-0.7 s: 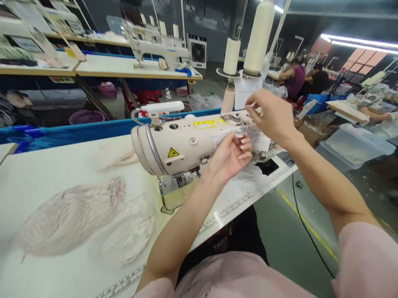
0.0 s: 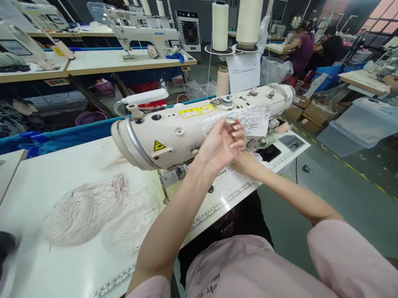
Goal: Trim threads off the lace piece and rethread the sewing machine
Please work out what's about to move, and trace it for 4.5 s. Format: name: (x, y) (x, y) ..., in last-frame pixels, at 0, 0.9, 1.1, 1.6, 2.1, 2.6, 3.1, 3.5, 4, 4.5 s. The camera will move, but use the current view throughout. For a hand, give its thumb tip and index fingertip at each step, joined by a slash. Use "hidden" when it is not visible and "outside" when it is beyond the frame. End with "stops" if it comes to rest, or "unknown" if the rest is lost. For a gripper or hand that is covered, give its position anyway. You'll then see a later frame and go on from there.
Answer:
small metal bobbin with white thread: (231, 120) (231, 120) (230, 119) (231, 121) (231, 123) (230, 125) (229, 131) (194, 195) (192, 200) hidden
green thread snips: hidden (236, 161) (236, 161) (242, 160) (242, 102) (234, 101) (247, 100) (227, 174) stops
left hand: (226, 117)/(236, 120) (228, 117)/(236, 121) (226, 117)/(237, 120) (227, 118)/(236, 122) (228, 121)/(235, 123) (229, 122)/(234, 126) (227, 128)/(235, 136) (197, 190)/(200, 200) (192, 196)/(194, 206) (202, 201)/(195, 208)
right hand: (233, 163)/(231, 162) (271, 151)/(264, 151) (243, 162)/(239, 160) (247, 157)/(239, 157) (256, 105)/(246, 98) (250, 103)/(238, 100) (258, 106)/(248, 97) (233, 174)/(228, 169) (212, 194)/(208, 187) (217, 193)/(220, 188)

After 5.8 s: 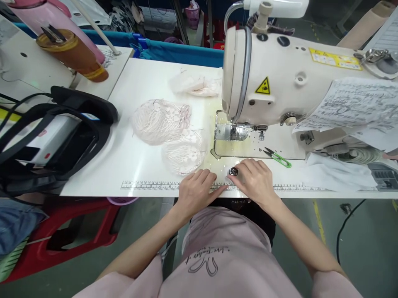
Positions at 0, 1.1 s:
dark round metal bobbin case: (233, 171) (216, 199)
left hand: (224, 184)/(214, 182) (218, 198)/(222, 187)
right hand: (230, 174)/(238, 170) (227, 207)/(222, 183)

